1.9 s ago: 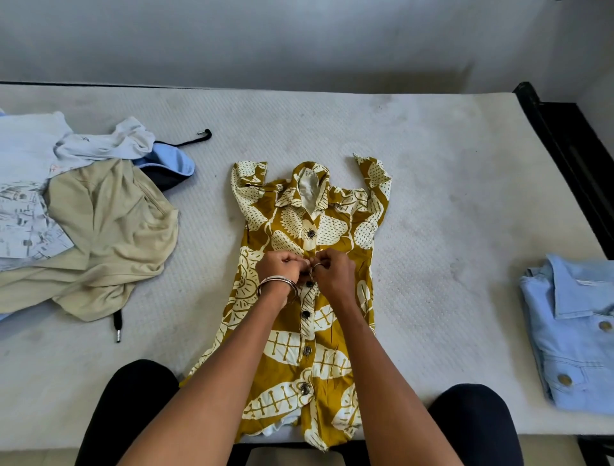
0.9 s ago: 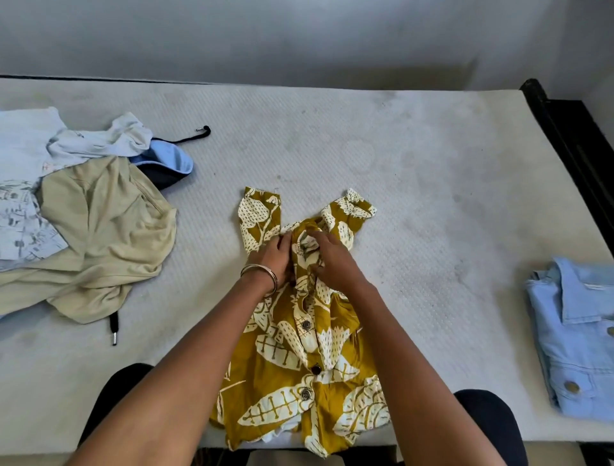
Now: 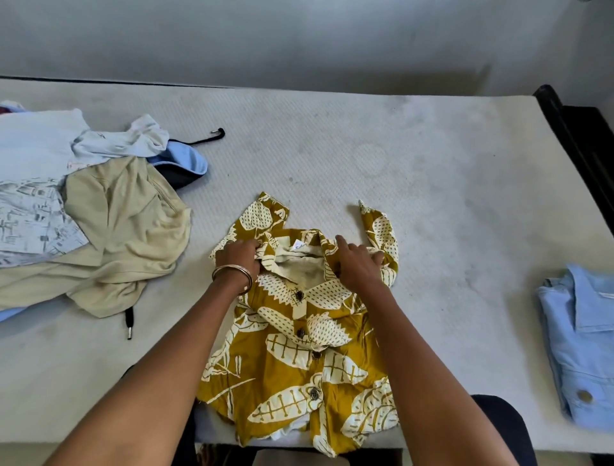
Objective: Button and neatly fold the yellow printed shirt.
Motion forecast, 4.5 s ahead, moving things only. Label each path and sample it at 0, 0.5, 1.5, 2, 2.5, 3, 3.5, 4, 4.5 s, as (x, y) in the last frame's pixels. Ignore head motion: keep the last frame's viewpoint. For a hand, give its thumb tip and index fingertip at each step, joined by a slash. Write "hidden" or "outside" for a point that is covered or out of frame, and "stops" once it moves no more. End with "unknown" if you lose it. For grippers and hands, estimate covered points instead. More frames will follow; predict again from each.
yellow printed shirt: (303, 338) (302, 316) (345, 178) (336, 265) (307, 323) (339, 36) (311, 272) (305, 315) (306, 304)
left hand: (258, 261)/(257, 242) (267, 178)/(277, 155) outside (96, 52)/(116, 39) (199, 255)/(208, 250) outside (215, 295)/(222, 278) (217, 381)/(220, 374) (305, 446)/(310, 412)
right hand: (348, 267)/(342, 245) (359, 215)/(361, 197) outside (545, 138)/(593, 116) (477, 227)/(481, 233) outside (421, 325)/(394, 295) (410, 410)/(397, 398) (392, 373)/(419, 374)

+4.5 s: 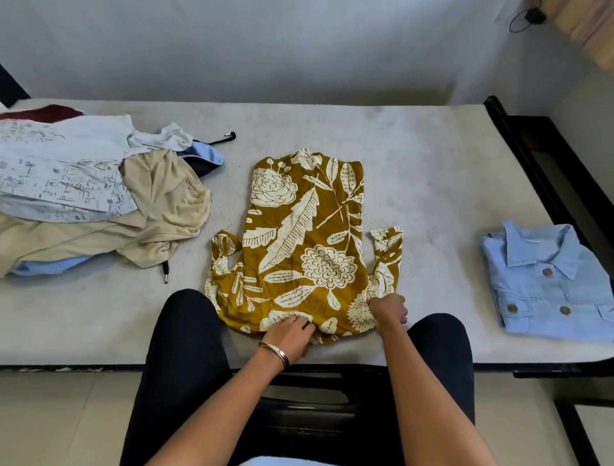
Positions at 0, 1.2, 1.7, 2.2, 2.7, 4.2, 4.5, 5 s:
yellow printed shirt: (302, 250) (305, 255) (292, 257) (293, 254) (289, 250) (289, 259) (289, 261) (296, 257)
left hand: (303, 348)/(306, 328) (291, 335)/(333, 314) (228, 265)/(224, 266) (325, 253)/(319, 243) (332, 250)/(324, 252) (272, 278)/(265, 254) (276, 256)/(270, 235) (305, 237)/(317, 210)
right hand: (368, 299)/(390, 302) (390, 279)/(404, 261) (313, 315)/(300, 310) (350, 236)/(356, 226) (341, 201)/(343, 187) (307, 285)/(316, 294) (303, 325)/(314, 306) (335, 312)/(343, 325)

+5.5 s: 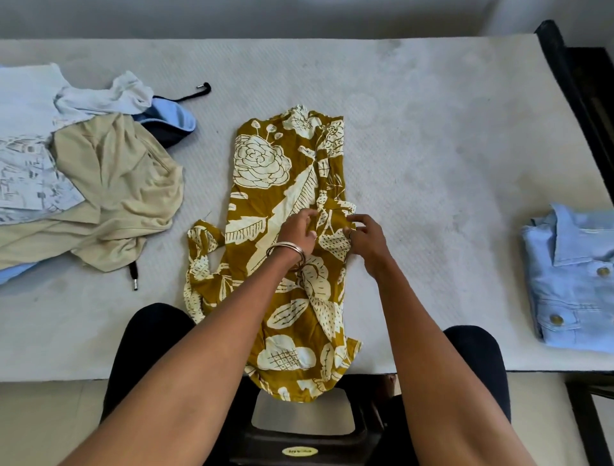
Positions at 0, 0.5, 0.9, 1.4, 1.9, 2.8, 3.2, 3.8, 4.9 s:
yellow printed shirt: (285, 252) (287, 251) (287, 254) (282, 257) (288, 249) (300, 254) (295, 255) (302, 262) (301, 266)
left hand: (314, 233)/(320, 213) (304, 220)/(311, 187) (293, 292)/(283, 248) (239, 261)/(220, 239) (229, 233)/(230, 235) (285, 256)/(279, 252) (277, 259)/(267, 251) (259, 297)/(235, 298) (309, 310)/(275, 264)
right hand: (347, 228)/(345, 219) (345, 218)/(344, 197) (336, 287)/(345, 253) (297, 246)/(291, 226) (222, 211)/(224, 190) (294, 188)/(299, 173) (291, 218)/(291, 209) (282, 295)/(264, 284) (315, 252)/(302, 243)

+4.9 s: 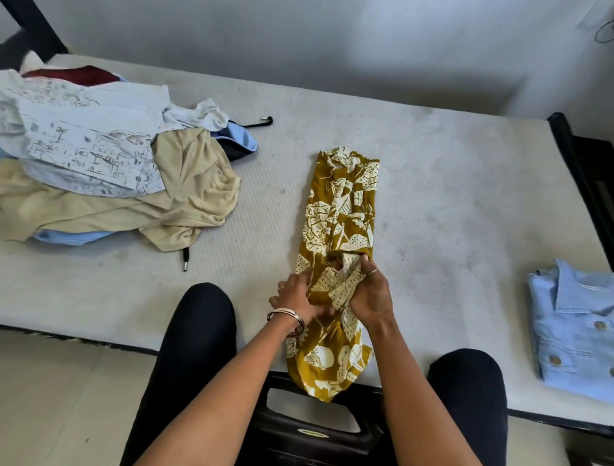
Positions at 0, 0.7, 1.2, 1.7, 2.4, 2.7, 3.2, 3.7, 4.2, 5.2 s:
yellow printed shirt: (335, 271) (328, 271) (330, 269) (328, 268) (329, 269) (329, 270) (326, 278) (329, 271) (329, 260) (330, 261)
left hand: (336, 310)/(310, 268) (292, 304)/(283, 290) (274, 322)/(298, 289) (290, 319)/(283, 314) (291, 313)/(270, 306) (299, 310)/(288, 308) (291, 319)/(265, 305) (328, 256)/(331, 246) (333, 170)/(314, 165) (298, 193)/(314, 186)
right hand: (353, 257)/(340, 251) (337, 297)/(350, 274) (373, 294)/(370, 282) (340, 244)/(337, 245) (353, 302)/(365, 320) (343, 311)/(347, 324) (346, 330)/(370, 333) (357, 256)/(351, 256) (363, 167)/(378, 173) (384, 211)/(373, 201)

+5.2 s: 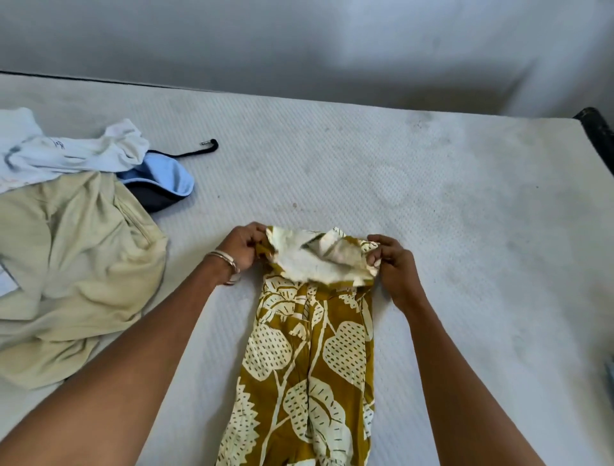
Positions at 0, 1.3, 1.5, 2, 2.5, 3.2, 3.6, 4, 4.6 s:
yellow printed shirt: (309, 370) (303, 394) (299, 411) (300, 439) (300, 456) (298, 436) outside (304, 435) (307, 365)
left hand: (255, 256)/(276, 248) (308, 304)/(310, 287) (262, 336)/(281, 313) outside outside outside outside (255, 373)/(228, 405) (267, 359)/(240, 346)
right hand: (383, 274)/(367, 265) (358, 336)/(330, 317) (383, 373)/(370, 350) outside outside outside outside (379, 433)/(355, 417) (351, 389)/(362, 368)

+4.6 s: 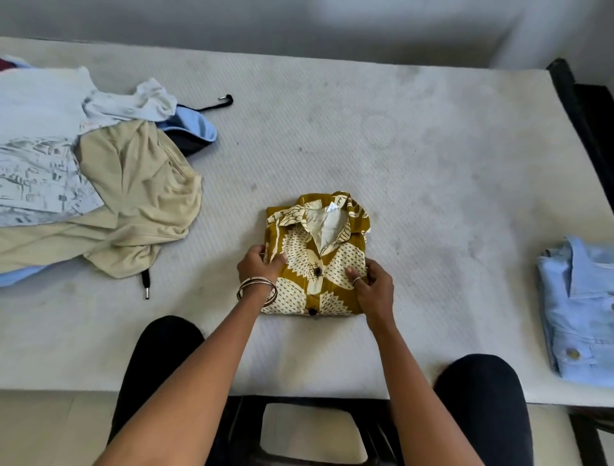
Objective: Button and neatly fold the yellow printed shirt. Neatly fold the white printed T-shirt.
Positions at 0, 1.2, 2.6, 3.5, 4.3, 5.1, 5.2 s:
yellow printed shirt: (316, 258) (314, 259) outside outside (567, 314) hidden hidden
white printed T-shirt: (46, 142) (46, 142) (46, 142) (46, 142) (46, 142) (33, 134) (63, 121)
left hand: (287, 253)/(266, 248) (287, 234)/(279, 246) (600, 326)/(567, 304) (542, 333)/(539, 323) (89, 259)/(95, 244) outside outside
right hand: (347, 269)/(355, 259) (347, 241)/(345, 250) outside (589, 329)/(592, 304) (222, 251)/(213, 234) (176, 232)/(172, 210) (124, 225)/(142, 173)

